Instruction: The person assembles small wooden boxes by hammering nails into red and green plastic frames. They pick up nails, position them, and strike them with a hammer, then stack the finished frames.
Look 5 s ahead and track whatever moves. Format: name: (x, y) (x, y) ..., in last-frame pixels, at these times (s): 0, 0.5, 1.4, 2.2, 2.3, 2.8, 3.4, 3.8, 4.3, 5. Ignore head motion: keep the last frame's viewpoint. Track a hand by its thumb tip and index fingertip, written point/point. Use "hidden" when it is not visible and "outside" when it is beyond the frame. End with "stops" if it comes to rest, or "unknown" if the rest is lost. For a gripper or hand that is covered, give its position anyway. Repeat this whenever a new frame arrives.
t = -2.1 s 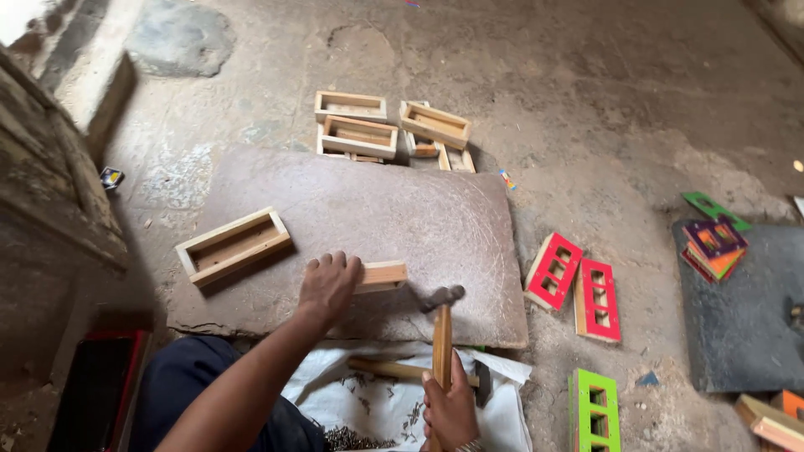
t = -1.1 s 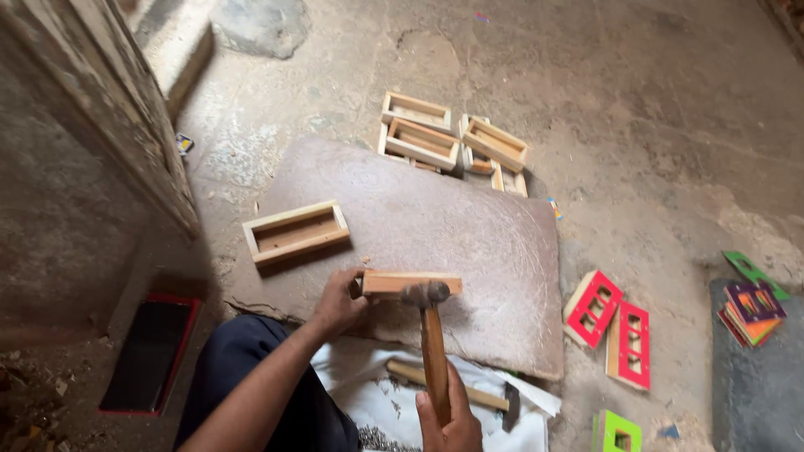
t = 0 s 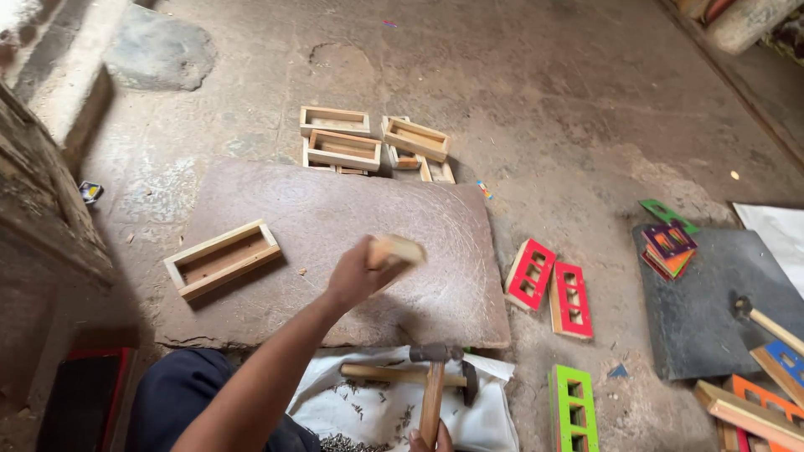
ball-peen hammer with wooden handle: (432, 393) (411, 309) (430, 320) (443, 362) stops
small wooden box: (393, 259) (378, 268) (381, 271) (355, 283) (349, 287) (359, 296) (366, 299) (369, 296) (371, 277) (368, 279)
lime green three-hole plastic frame: (575, 411) (575, 411) (575, 411) (575, 411) (575, 411) (586, 365) (364, 288) (368, 286) (369, 268) (367, 271)
left hand: (396, 271)/(382, 255) (369, 275)/(357, 263) (372, 268)/(359, 254) (335, 316)/(361, 250) (326, 314)/(345, 261) (326, 299)/(298, 264) (317, 297)/(321, 290) (342, 320)/(311, 269) (332, 298)/(335, 239) (336, 287)/(329, 280)
right hand: (413, 420)/(431, 397) (401, 355)/(430, 322) (413, 363)/(435, 335) (481, 397)/(496, 383) (534, 394)/(571, 376) (554, 392)/(615, 369) (379, 317)/(404, 252) (392, 325)/(407, 258) (404, 303)/(403, 238) (382, 301)/(405, 268)

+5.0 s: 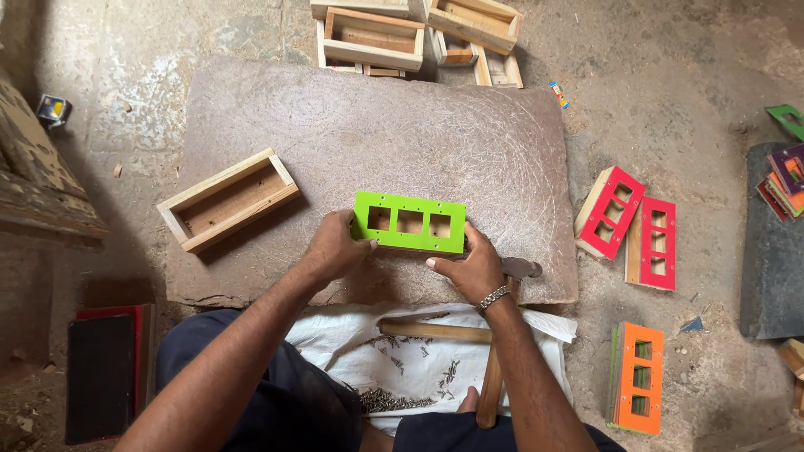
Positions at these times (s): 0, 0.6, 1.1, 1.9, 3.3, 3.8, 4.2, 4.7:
ball-peen hammer with wooden handle: (498, 345) (497, 326) (503, 332) (510, 320) (479, 252) (473, 250) (476, 248) (667, 292)
left hand: (373, 243)/(364, 232) (391, 419)/(409, 403) (407, 376)/(409, 371) (439, 203)/(443, 198) (435, 206)/(427, 173) (436, 206)/(426, 176) (437, 206)/(425, 172) (428, 193)/(421, 177)
right hand: (428, 263)/(455, 220) (477, 360)/(497, 335) (482, 358)/(483, 337) (492, 353)/(487, 337) (467, 307)/(489, 264) (467, 305)/(489, 262) (467, 307)/(487, 267) (540, 314)/(567, 311)

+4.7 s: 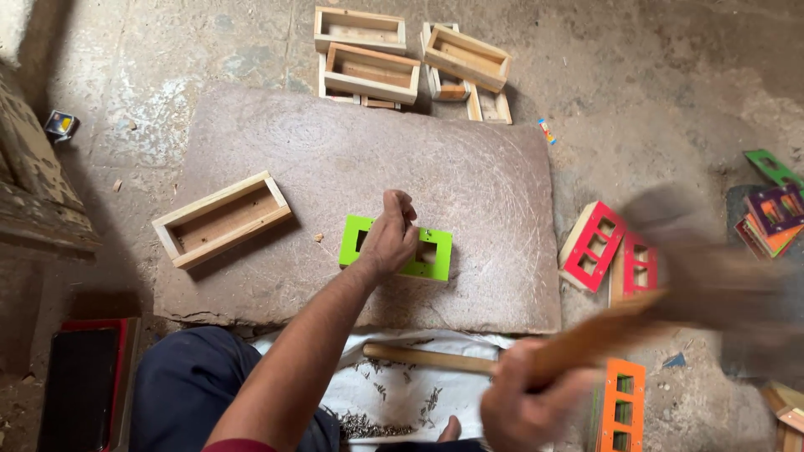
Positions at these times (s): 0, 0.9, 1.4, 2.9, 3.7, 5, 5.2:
ball-peen hammer with wooden handle: (634, 320) (485, 325) (499, 350) (502, 349) (497, 330) (431, 271) (431, 267)
small wooden box: (396, 256) (400, 255) (406, 257) (414, 261) stops
lime green three-hole plastic frame: (396, 247) (400, 248) (407, 248) (414, 253) stops
small nail: hidden hidden hidden (390, 243) (385, 221) (399, 229) (399, 227)
left hand: (415, 216)/(409, 201) (405, 216)/(402, 184) (362, 272)/(368, 203) (383, 255)/(383, 252) (381, 231)/(383, 227) (392, 230)/(381, 194) (391, 230)/(378, 193)
right hand: (517, 338)/(543, 337) (465, 378)/(497, 339) (485, 378)/(508, 346) (492, 375)/(512, 343) (478, 375)/(505, 350) (426, 331)/(440, 286) (428, 330)/(442, 286)

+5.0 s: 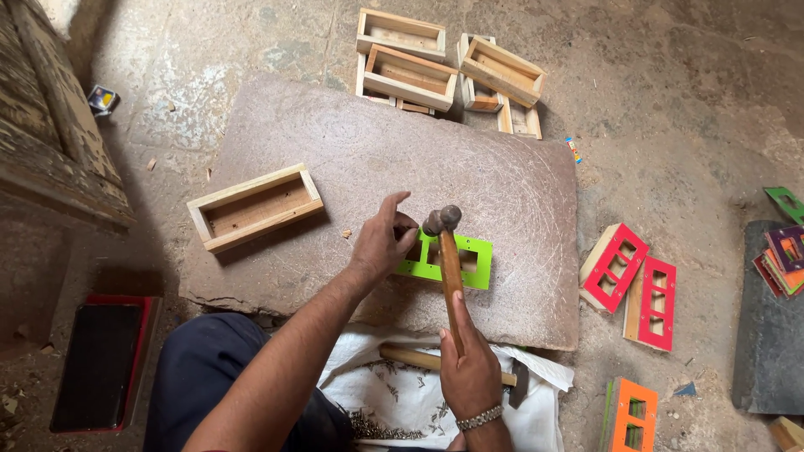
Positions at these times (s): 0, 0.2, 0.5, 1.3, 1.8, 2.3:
ball-peen hammer with wooden handle: (451, 274) (451, 270) (448, 270) (477, 268) (509, 309) (459, 365)
lime green three-hole plastic frame: (437, 257) (437, 257) (437, 257) (428, 255) (441, 260) (447, 293)
left hand: (412, 231)/(406, 194) (412, 230)/(403, 193) (412, 230)/(399, 189) (396, 217)/(391, 198) (387, 225)/(375, 198) (441, 285)/(440, 233)
right hand: (441, 333)/(459, 290) (443, 332)/(461, 289) (441, 333)/(458, 289) (454, 326)/(480, 290) (479, 358)/(517, 322) (442, 417)/(477, 372)

